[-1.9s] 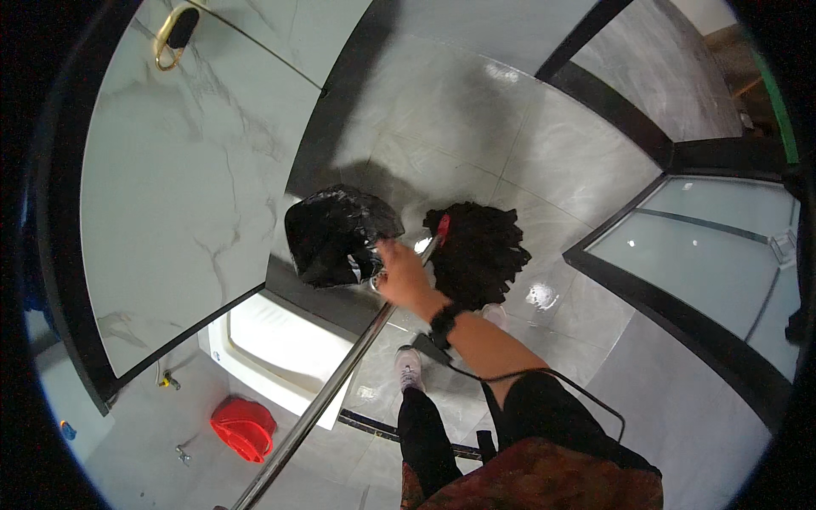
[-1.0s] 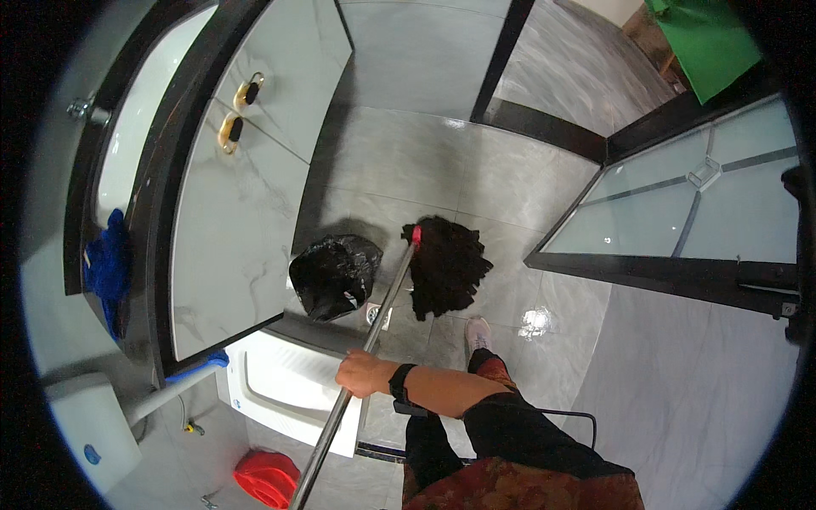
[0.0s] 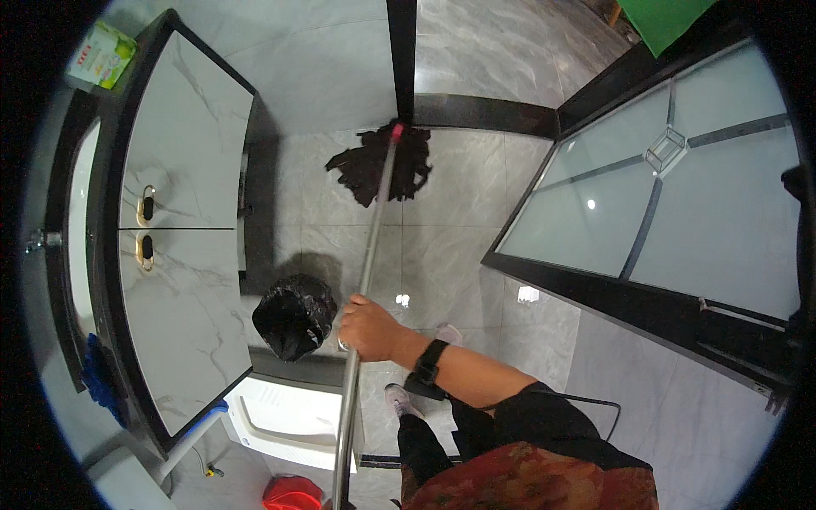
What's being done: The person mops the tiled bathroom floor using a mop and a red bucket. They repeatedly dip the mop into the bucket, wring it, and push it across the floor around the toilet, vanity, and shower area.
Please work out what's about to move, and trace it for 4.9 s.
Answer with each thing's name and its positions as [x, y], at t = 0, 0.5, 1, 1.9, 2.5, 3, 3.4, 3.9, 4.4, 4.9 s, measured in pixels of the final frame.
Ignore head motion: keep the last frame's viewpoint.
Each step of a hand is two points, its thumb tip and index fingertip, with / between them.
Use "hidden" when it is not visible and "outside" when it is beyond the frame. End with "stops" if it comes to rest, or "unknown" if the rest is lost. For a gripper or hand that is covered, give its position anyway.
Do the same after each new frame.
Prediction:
mop with steel handle and dark head: [369, 261] [468, 246] [443, 294] [332, 398] [332, 382] [344, 425] [344, 410] [423, 352] [515, 286] [554, 310]
black-framed frosted glass door: [657, 185] [657, 185] [657, 185] [657, 185] [703, 156] [645, 125] [625, 66] stops
left hand: outside/[350, 509] [363, 459]/[359, 445] [330, 491]/[322, 476] outside outside outside unknown
right hand: [353, 348]/[356, 341] [444, 289]/[444, 288] [418, 337]/[416, 335] [332, 458]/[324, 438] [556, 289]/[578, 271] [380, 383]/[376, 360] [290, 480]/[289, 474] [360, 415]/[359, 410] [494, 281]/[502, 273] [500, 320]/[508, 321]

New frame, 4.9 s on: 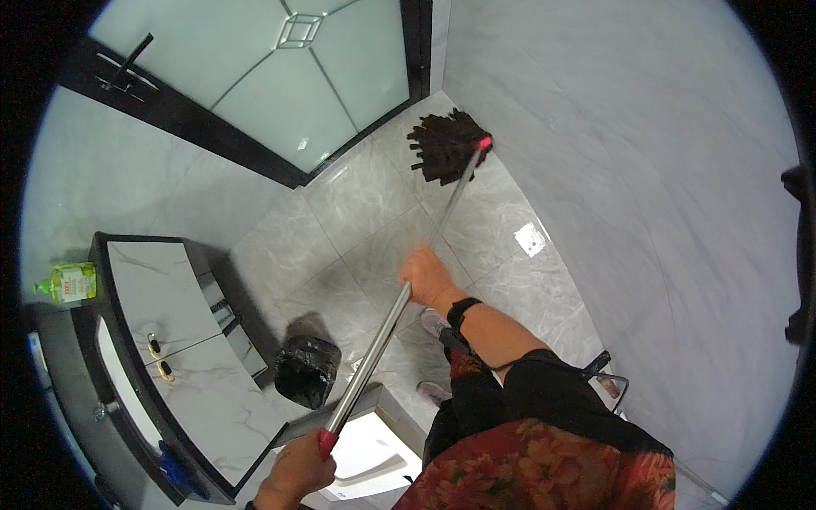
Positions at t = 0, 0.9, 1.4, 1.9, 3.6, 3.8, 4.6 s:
mop with steel handle and dark head: [427, 252] [491, 389] [402, 455] [329, 430] [315, 445] [299, 433] [423, 253]
left hand: [331, 459]/[324, 445] [297, 507]/[282, 499] outside unknown
right hand: [406, 286]/[411, 283] [444, 406]/[445, 399] [353, 490]/[347, 481] [308, 492]/[307, 485] outside [297, 496]/[294, 492] [369, 289]/[373, 285]

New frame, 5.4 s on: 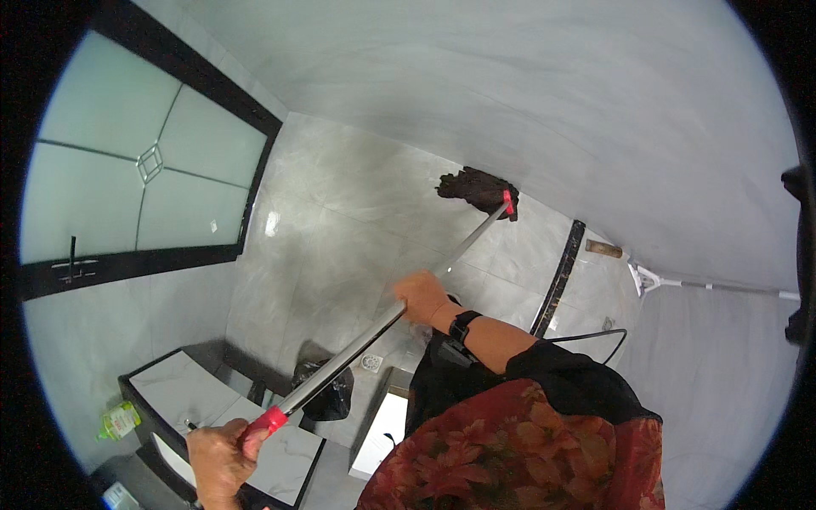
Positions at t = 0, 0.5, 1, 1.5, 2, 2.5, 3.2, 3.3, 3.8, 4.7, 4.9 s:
mop with steel handle and dark head: [436, 274] [474, 318] [494, 302] [499, 307] [523, 305] [527, 299] [527, 308] [529, 301] [504, 322] [446, 268] [478, 282]
left hand: [264, 430]/[242, 441] [351, 421]/[324, 426] [366, 406]/[340, 414] [350, 418]/[322, 423] [413, 420]/[387, 431] [370, 439]/[349, 450] [344, 469]/[324, 469] [367, 443]/[342, 454] [353, 444]/[328, 444] [155, 438]/[132, 439] [187, 417]/[148, 416]
right hand: [398, 306]/[402, 300] [464, 313]/[469, 307] [476, 305]/[478, 299] [478, 311]/[482, 306] [503, 308]/[503, 303] [496, 309]/[497, 302] [487, 325]/[485, 318] [495, 313]/[495, 305] [479, 327]/[481, 319] [351, 283]/[352, 277] [385, 288]/[387, 281]

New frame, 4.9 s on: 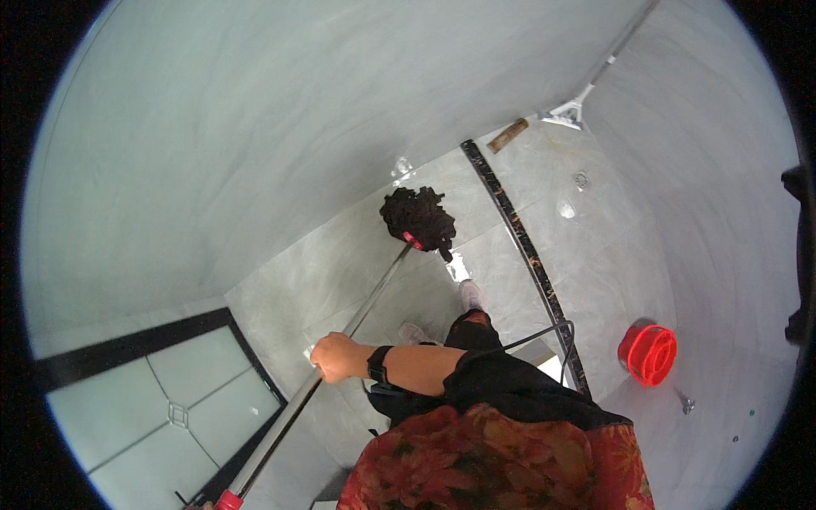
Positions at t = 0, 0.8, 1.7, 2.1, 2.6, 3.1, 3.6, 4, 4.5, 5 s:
mop with steel handle and dark head: [354, 323] [491, 246] [595, 230] [646, 273] [672, 320] [713, 303] [743, 317] [766, 330] [758, 351] [778, 360]
left hand: [209, 504]/outside [96, 448]/[110, 475] [321, 47]/[305, 59] [485, 77]/[481, 85] [596, 158]/[580, 166] [743, 231]/[740, 229] [786, 295]/[785, 300] unknown
right hand: [328, 371]/[327, 366] [402, 339]/[397, 329] [540, 198]/[539, 195] [622, 242]/[621, 238] [665, 300]/[665, 296] [693, 295]/[694, 296] [716, 321]/[718, 325] [746, 321]/[744, 326] [737, 343]/[737, 347] [763, 344]/[763, 348]

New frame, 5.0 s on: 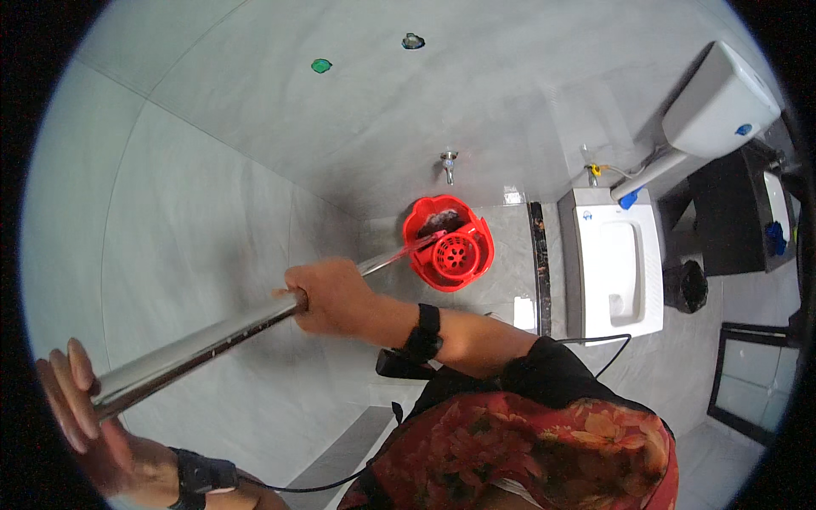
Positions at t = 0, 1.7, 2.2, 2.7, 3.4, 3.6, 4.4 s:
mop with steel handle and dark head: [274, 310] [284, 271] [273, 287] [254, 343] [273, 293] [348, 276] [348, 276]
right hand: [306, 302]/[306, 293] [286, 259]/[289, 245] [203, 347]/[203, 341] [279, 334]/[277, 329] [472, 331]/[481, 333] [513, 340]/[518, 344] [511, 297]/[514, 299]

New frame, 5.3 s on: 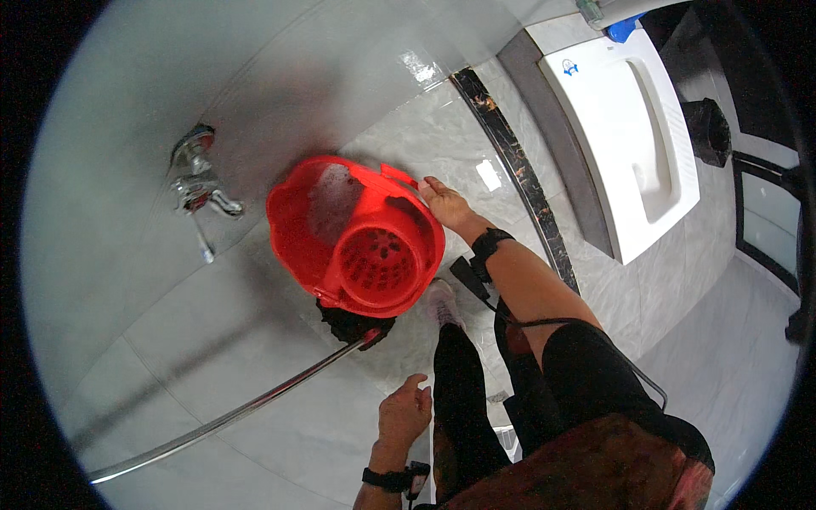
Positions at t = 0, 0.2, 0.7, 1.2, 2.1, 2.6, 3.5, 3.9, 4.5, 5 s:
red mop bucket with wringer: [356, 236] [359, 236] [354, 239] [408, 274] [696, 307] [710, 289] [735, 253] [735, 237] [719, 251] [693, 275]
left hand: [428, 391]/[423, 378] [422, 370]/[413, 351] [411, 323]/[388, 301] [426, 351]/[406, 336] [714, 377]/[714, 364] [717, 324]/[723, 308] [743, 229]/[744, 218] [740, 202]/[740, 189] [727, 253]/[733, 241] [701, 347]/[712, 322]
right hand: [419, 181]/[429, 178] [418, 184]/[428, 190] [426, 212]/[426, 218] [468, 338]/[467, 327] [665, 380]/[660, 372] [705, 315]/[704, 318] [732, 219]/[735, 216] [730, 193]/[733, 188] [713, 245]/[706, 240] [677, 330]/[669, 324]

